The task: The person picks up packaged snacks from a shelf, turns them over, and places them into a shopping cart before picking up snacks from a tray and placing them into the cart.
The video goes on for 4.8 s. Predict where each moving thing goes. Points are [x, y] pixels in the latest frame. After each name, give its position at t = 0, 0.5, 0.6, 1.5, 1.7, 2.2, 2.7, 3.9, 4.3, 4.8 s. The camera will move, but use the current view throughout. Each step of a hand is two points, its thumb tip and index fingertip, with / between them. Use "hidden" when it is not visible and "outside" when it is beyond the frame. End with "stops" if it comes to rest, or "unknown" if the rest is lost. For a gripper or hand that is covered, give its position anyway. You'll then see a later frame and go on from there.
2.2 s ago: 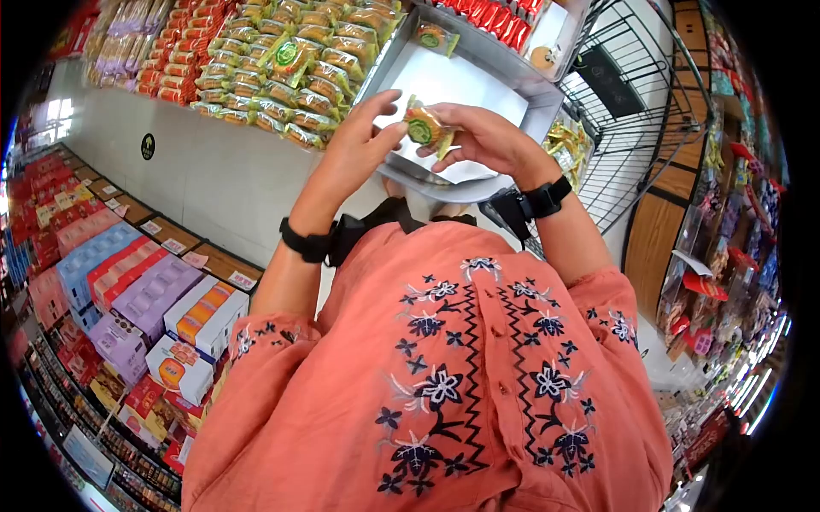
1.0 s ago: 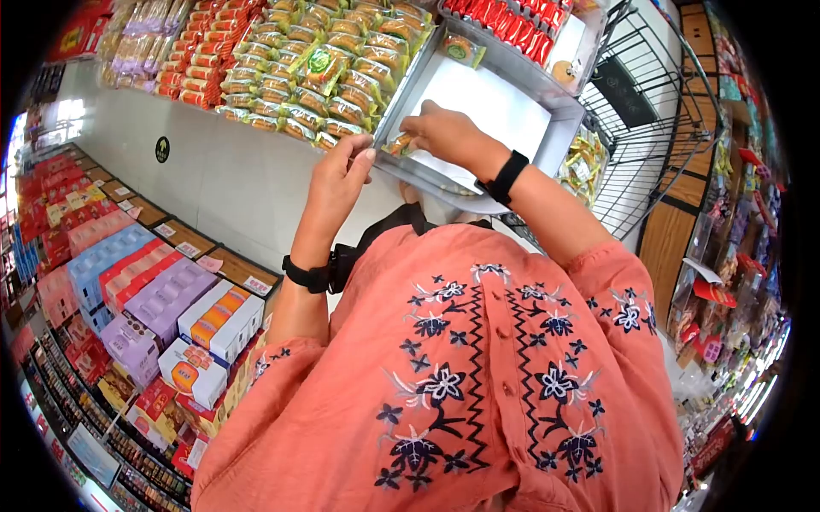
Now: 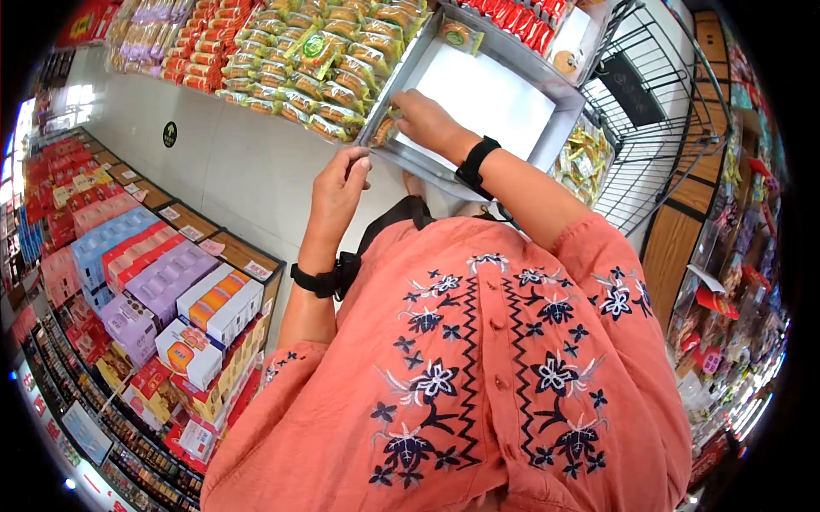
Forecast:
left hand: [366, 161]/[368, 152] [368, 161]/[371, 152] [370, 159]/[372, 152] [452, 163]/[462, 149] [450, 164]/[459, 151] [454, 165]/[460, 148] [403, 169]/[405, 158] [389, 157]/[388, 148] [406, 125]/[405, 116] [401, 149]/[398, 139]
right hand: [401, 121]/[392, 102] [401, 123]/[400, 106] [400, 124]/[402, 108] [503, 150]/[497, 149] [509, 150]/[504, 150] [509, 158]/[507, 159] [426, 129]/[412, 109] [445, 114]/[435, 108] [481, 120]/[471, 115] [517, 117]/[505, 110]

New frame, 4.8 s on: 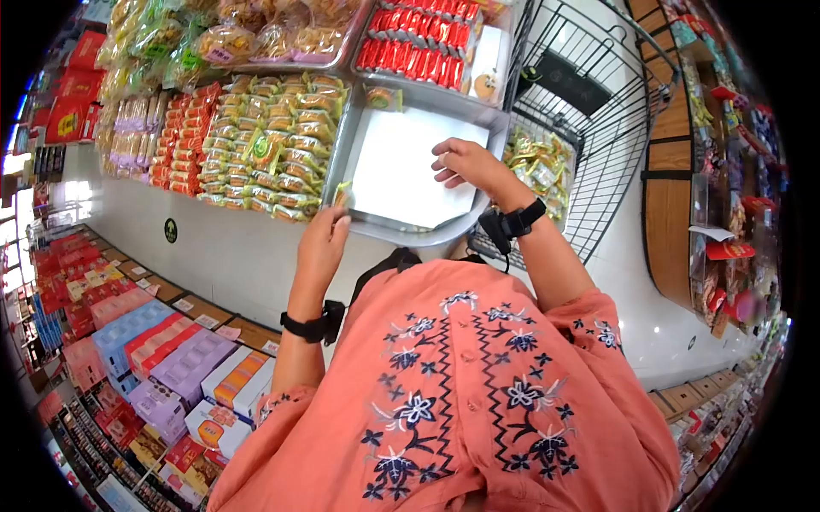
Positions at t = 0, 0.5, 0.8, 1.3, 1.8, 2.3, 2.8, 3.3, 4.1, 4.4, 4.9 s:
green-wrapped round pastry: [341, 196] [341, 196] [354, 193] [380, 187] [411, 181] [417, 158] [380, 176] hidden hidden hidden [340, 201]
left hand: [346, 219]/[344, 211] [349, 225]/[346, 217] [348, 183]/[343, 173] [351, 192]/[351, 186] [408, 162]/[409, 162] [411, 160]/[406, 154] [379, 167]/[368, 158] [349, 190]/[348, 185] [346, 195]/[343, 194] [343, 205]/[345, 204] [280, 146]/[268, 133]
right hand: [442, 158]/[434, 155] [504, 141]/[496, 136] [482, 150]/[473, 146] [479, 166]/[466, 161] [432, 171]/[416, 163] [440, 148]/[422, 147] [405, 174]/[399, 169] [374, 210]/[369, 204] [358, 215]/[351, 214] [355, 214]/[348, 215] [366, 208]/[359, 207]

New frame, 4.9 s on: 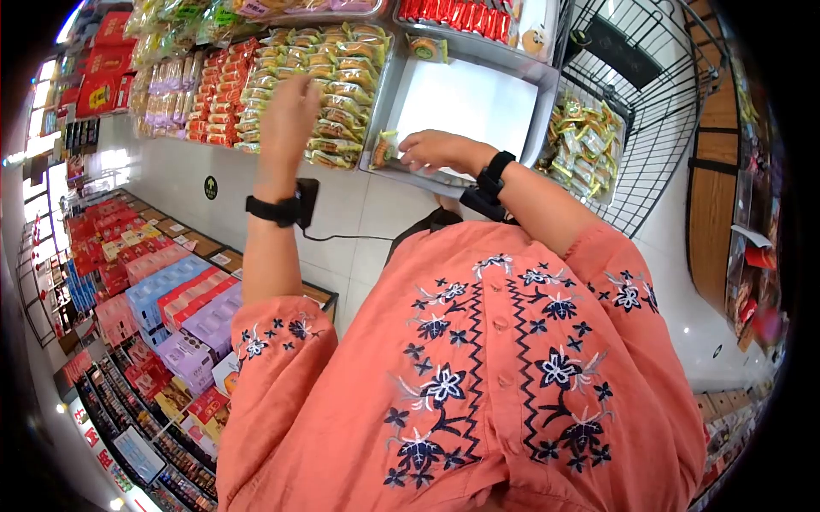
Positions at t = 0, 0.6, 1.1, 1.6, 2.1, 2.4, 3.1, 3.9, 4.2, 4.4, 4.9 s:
green-wrapped round pastry: [300, 93] [299, 92] [305, 91] [397, 103] [388, 116] [400, 146] [402, 149] stops
left hand: [318, 88]/[306, 77] [317, 99]/[283, 86] [328, 99]/[296, 76] [382, 104]/[363, 82] [387, 118]/[373, 114] [397, 150]/[385, 146] [398, 151]/[390, 144] [398, 113]/[396, 112] [508, 139]/[504, 140] [538, 147]/[532, 148] [536, 170]/[531, 171]
right hand: [408, 155]/[401, 155] [431, 140]/[420, 139] [414, 117]/[408, 117] [410, 100]/[397, 109] [426, 114]/[418, 118] [431, 140]/[422, 140] [415, 156]/[402, 146] [500, 78]/[485, 78] [618, 126]/[609, 123] [610, 156]/[604, 154] [564, 149]/[577, 141]

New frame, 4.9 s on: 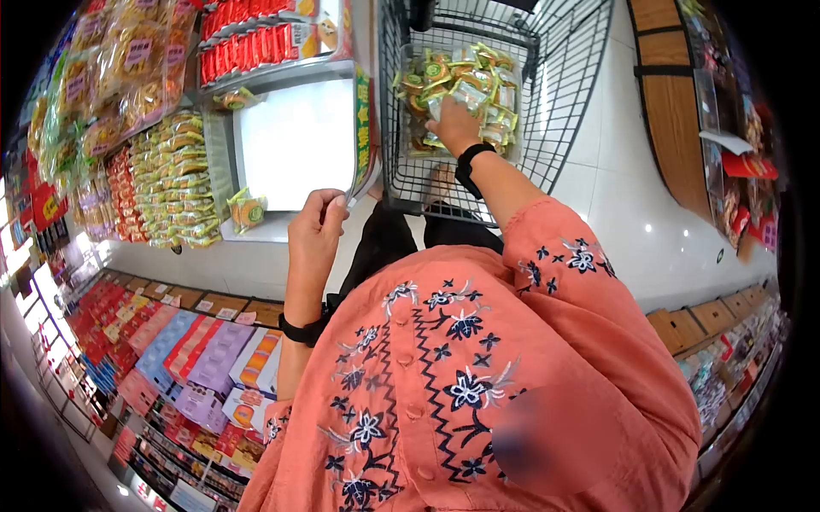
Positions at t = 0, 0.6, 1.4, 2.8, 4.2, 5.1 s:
green-wrapped round pastry: [439, 108] [446, 110] [295, 192] [263, 210] [258, 208] [257, 214]
left hand: [340, 200]/[343, 198] [327, 199]/[326, 186] [287, 211]/[292, 204] [257, 218]/[251, 200] [252, 222]/[242, 206] [333, 202]/[337, 192]
right hand: [431, 123]/[448, 106] [467, 106]/[448, 106] [297, 190]/[299, 182] [272, 219]/[272, 208] [273, 226]/[269, 221] [450, 94]/[445, 92]

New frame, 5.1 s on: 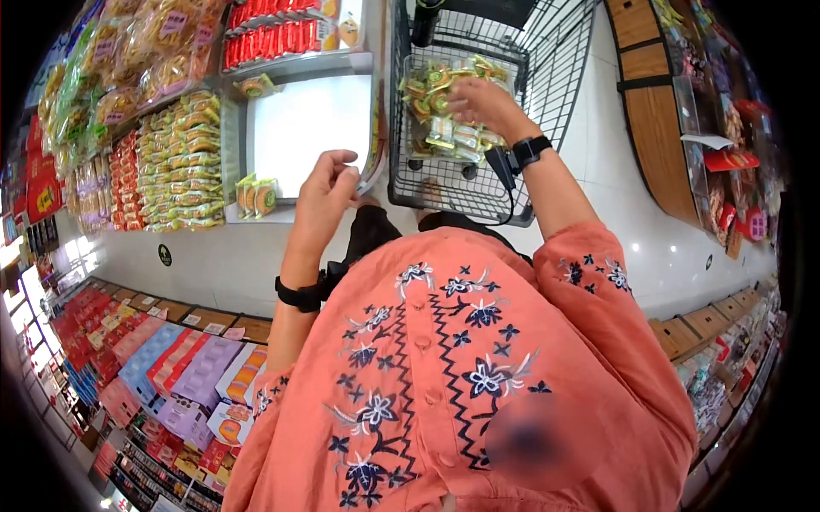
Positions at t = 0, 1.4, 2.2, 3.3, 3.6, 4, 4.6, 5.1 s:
green-wrapped round pastry: hidden [445, 122] [331, 144] [276, 192] stops
left hand: [353, 166]/[356, 160] [436, 143]/[436, 108] [318, 170]/[319, 156] [273, 200]/[264, 191] [269, 199]/[258, 194] [271, 198]/[258, 199] [268, 198]/[258, 187] [281, 183]/[271, 172]
right hand: [456, 87]/[450, 88] [466, 103]/[456, 119] [349, 132]/[344, 127] [286, 198]/[285, 192] [283, 199]/[284, 191] [284, 195]/[281, 189] [288, 198]/[283, 191] [436, 65]/[427, 66]

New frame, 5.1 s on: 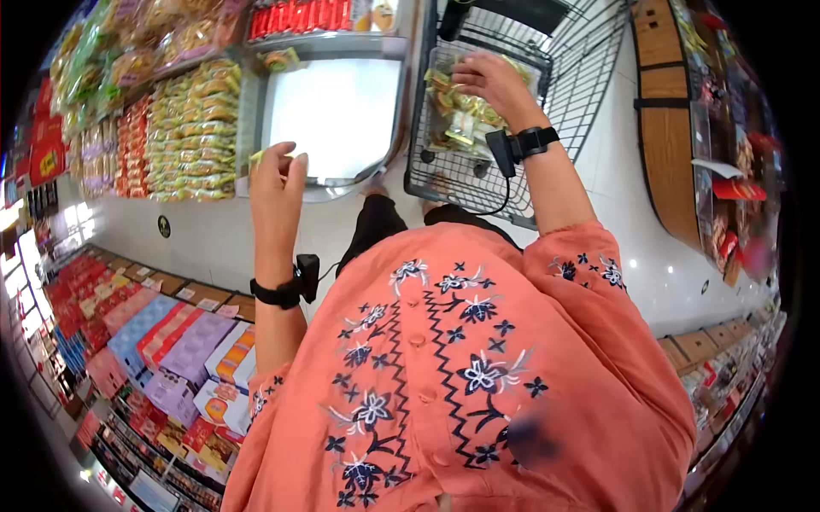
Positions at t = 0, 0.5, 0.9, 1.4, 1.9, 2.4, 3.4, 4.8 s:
green-wrapped round pastry: hidden hidden [465, 103] [459, 94] [396, 126] [337, 136] [301, 171] [302, 166]
left hand: [302, 158]/[292, 147] [366, 158]/[355, 145] [356, 175]/[345, 164] [394, 116]/[393, 109] [377, 124]/[383, 123] [316, 141]/[322, 135] [301, 186]/[286, 179] [294, 175]/[283, 168]
right hand: [469, 59]/[460, 59] [466, 135]/[469, 114] [465, 124]/[466, 112] [479, 84]/[470, 90] [410, 97]/[405, 110] [348, 100]/[342, 113] [317, 170]/[314, 163] [319, 165]/[314, 163]

